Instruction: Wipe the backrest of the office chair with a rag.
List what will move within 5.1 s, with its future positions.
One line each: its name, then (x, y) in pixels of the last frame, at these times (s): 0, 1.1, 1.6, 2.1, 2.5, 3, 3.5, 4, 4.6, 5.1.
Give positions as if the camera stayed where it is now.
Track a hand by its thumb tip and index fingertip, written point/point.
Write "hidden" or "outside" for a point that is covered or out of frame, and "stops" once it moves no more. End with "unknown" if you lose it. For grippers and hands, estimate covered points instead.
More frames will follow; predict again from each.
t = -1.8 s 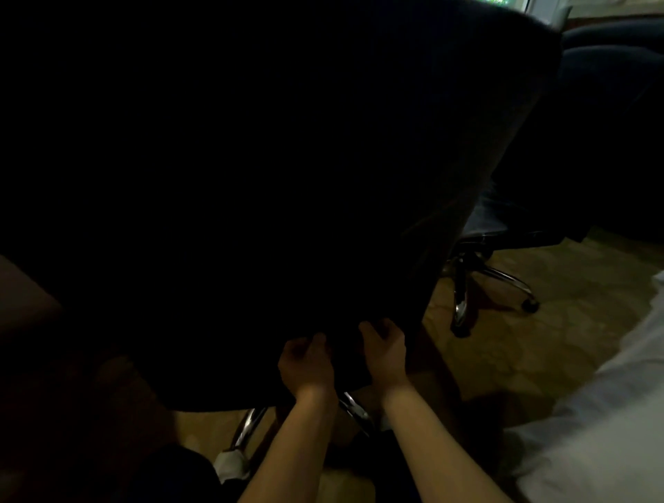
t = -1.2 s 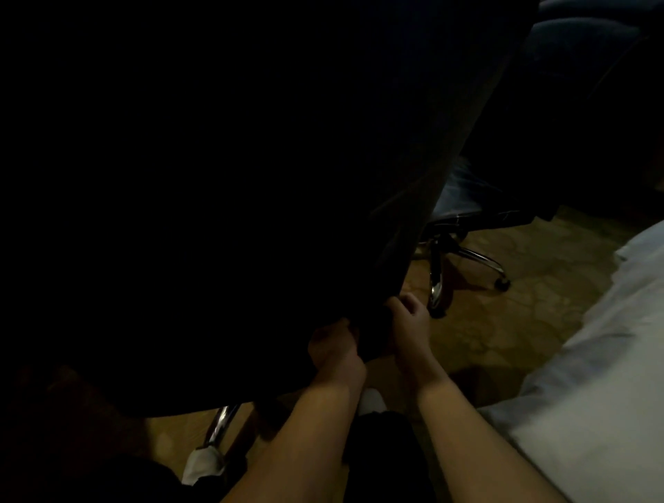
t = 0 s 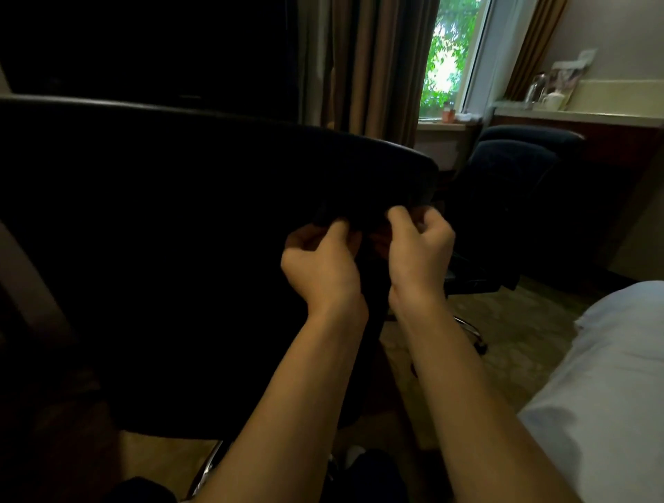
black leather office chair: (218, 285) (218, 285) (218, 285) (218, 285) (218, 285) (218, 285) (218, 285) (218, 285) (248, 307) (250, 315)
dark green rag: (365, 216) (410, 281) (418, 214) (343, 285) (299, 209) (237, 341) (185, 376) (114, 230) (160, 208) (241, 225)
left hand: (342, 225)/(328, 222) (391, 291)/(383, 289) (394, 228)/(389, 226) (320, 294)/(316, 293) (264, 204)/(254, 206) (210, 349)/(203, 346) (159, 380)/(159, 381) (71, 236)/(63, 235) (48, 190)/outside (41, 193)/(23, 179)
right hand: (387, 208)/(386, 210) (416, 277)/(414, 279) (443, 203)/(439, 205) (362, 275)/(363, 274) (329, 205)/(329, 203) (259, 331)/(271, 333) (204, 373)/(208, 362) (153, 232)/(166, 229) (203, 196)/(202, 198) (271, 198)/(269, 190)

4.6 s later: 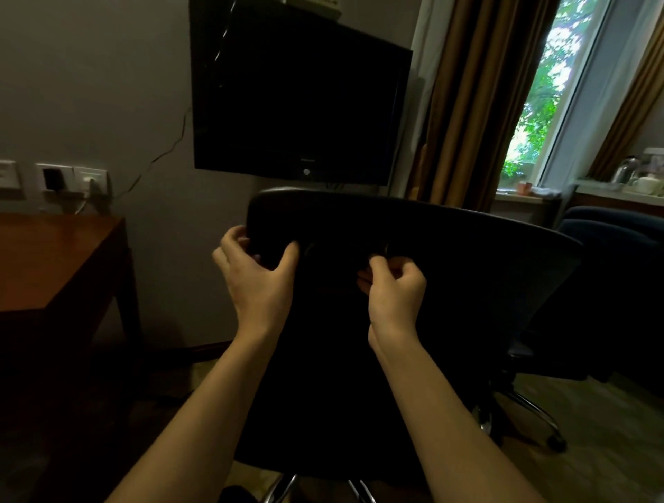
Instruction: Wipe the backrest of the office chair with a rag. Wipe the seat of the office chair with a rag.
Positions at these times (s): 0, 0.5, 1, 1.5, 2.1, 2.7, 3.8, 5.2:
black leather office chair: (368, 347) (372, 355) (382, 355) (382, 363) (363, 368) (356, 376) stops
dark green rag: (342, 259) (393, 280) hidden hidden (482, 315) (440, 463) (404, 441) (349, 450)
left hand: (290, 241)/(253, 224) (285, 242)/(273, 231) (360, 257)/(344, 245) (419, 273)/(402, 259) (471, 280)/(467, 259) (388, 488)/(387, 498) (387, 446)/(386, 446) (341, 464)/(334, 464)
right hand: (376, 255)/(374, 256) (423, 262)/(420, 256) (540, 242)/(537, 248) (494, 266)/(493, 265) (469, 296)/(454, 302) (461, 455)/(457, 452) (418, 442)/(417, 448) (366, 443)/(363, 447)

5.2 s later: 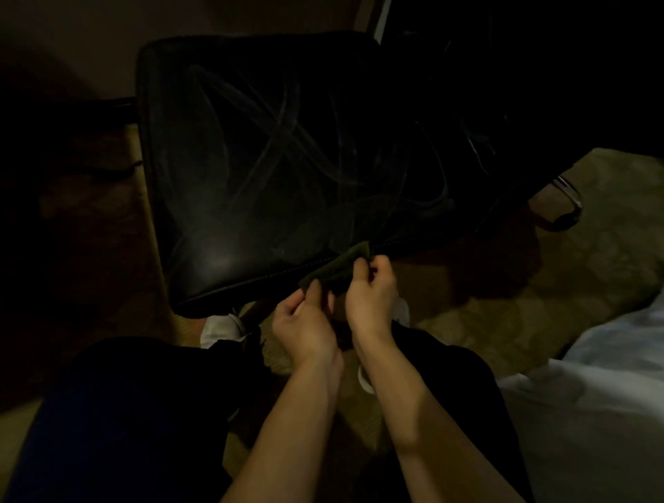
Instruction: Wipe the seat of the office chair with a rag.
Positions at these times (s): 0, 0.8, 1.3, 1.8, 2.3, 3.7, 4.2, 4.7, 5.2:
black leather office chair: (353, 166) (353, 166) (335, 153) (325, 153) (334, 136) (307, 149) stops
dark green rag: (336, 268) (252, 280) (280, 268) (260, 287) (295, 332) (365, 287) (368, 278) (311, 283) (360, 276)
left hand: (322, 287)/(311, 288) (225, 298)/(212, 302) (248, 277)/(124, 268) (230, 304)/(166, 281) (264, 347)/(267, 334) (337, 286)/(335, 284) (340, 285)/(336, 281) (278, 290)/(271, 290) (332, 288)/(327, 286)
right hand: (363, 257)/(357, 262) (281, 274)/(275, 285) (311, 264)/(304, 271) (278, 280)/(276, 280) (317, 318)/(314, 316) (385, 291)/(381, 290) (387, 278)/(383, 278) (335, 284)/(331, 285) (386, 273)/(380, 275)

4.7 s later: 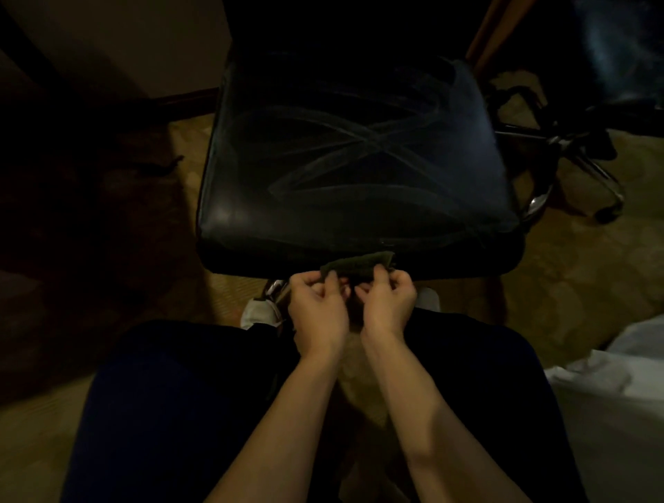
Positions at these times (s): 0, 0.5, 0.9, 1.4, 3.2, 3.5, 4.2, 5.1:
dark green rag: (358, 265) (405, 260) (294, 278) (326, 278) (408, 281) (356, 257) (215, 179) (300, 235)
left hand: (328, 272)/(323, 270) (379, 270)/(375, 268) (260, 290)/(254, 289) (294, 291)/(288, 295) (373, 271)/(373, 268) (319, 241)/(319, 240) (179, 167)/(180, 168) (272, 230)/(273, 230)
right hand: (380, 268)/(375, 269) (429, 258)/(424, 260) (316, 274)/(313, 279) (353, 270)/(349, 276) (429, 297)/(432, 296) (366, 267)/(368, 269) (217, 191)/(219, 197) (302, 248)/(307, 247)

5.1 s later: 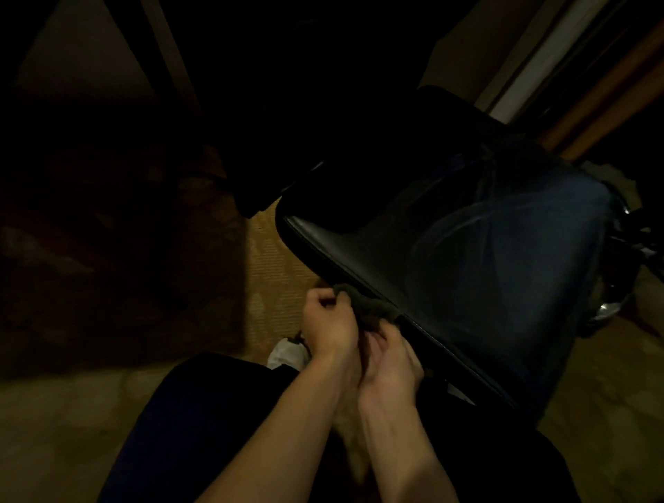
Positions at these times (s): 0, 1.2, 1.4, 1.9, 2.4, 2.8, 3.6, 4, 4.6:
black leather office chair: (436, 218) (440, 205) (443, 204) (455, 202) (454, 201) (450, 205) (448, 218) (457, 268) (463, 271)
dark green rag: (368, 307) (469, 412) (429, 422) (369, 386) (411, 372) (557, 351) (568, 391) outside outside
left hand: (341, 294)/(343, 295) (431, 396)/(434, 394) (399, 402)/(404, 410) (338, 369)/(338, 380) (367, 357)/(362, 356) (363, 346)/(310, 328) (330, 347)/(282, 322) (300, 413)/(253, 378) outside/(420, 458)
right hand: (369, 323)/(371, 320) (505, 413)/(501, 425) (458, 413)/(455, 421) (398, 372)/(399, 383) (447, 360)/(445, 369) (596, 343)/(588, 352) (601, 380)/(591, 388) (604, 497)/outside outside

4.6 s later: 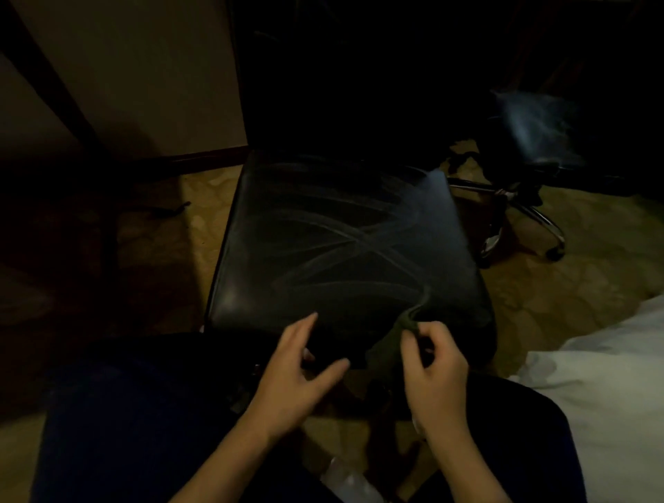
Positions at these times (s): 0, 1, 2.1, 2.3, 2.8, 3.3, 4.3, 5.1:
dark green rag: (394, 347) (261, 387) (225, 275) (234, 243) (238, 203) (232, 238) (235, 212) (252, 147)
left hand: (345, 362)/(320, 308) (234, 365)/(235, 354) (213, 264)/(207, 264) (222, 230)/(217, 232) (235, 201)/(221, 193) (237, 258)/(233, 236) (234, 240)/(232, 208) (251, 155)/(251, 150)
right hand: (407, 333)/(404, 338) (281, 381)/(288, 346) (237, 270)/(239, 271) (241, 234)/(245, 231) (247, 199)/(254, 194) (242, 241)/(251, 238) (241, 222)/(246, 218) (256, 146)/(262, 144)

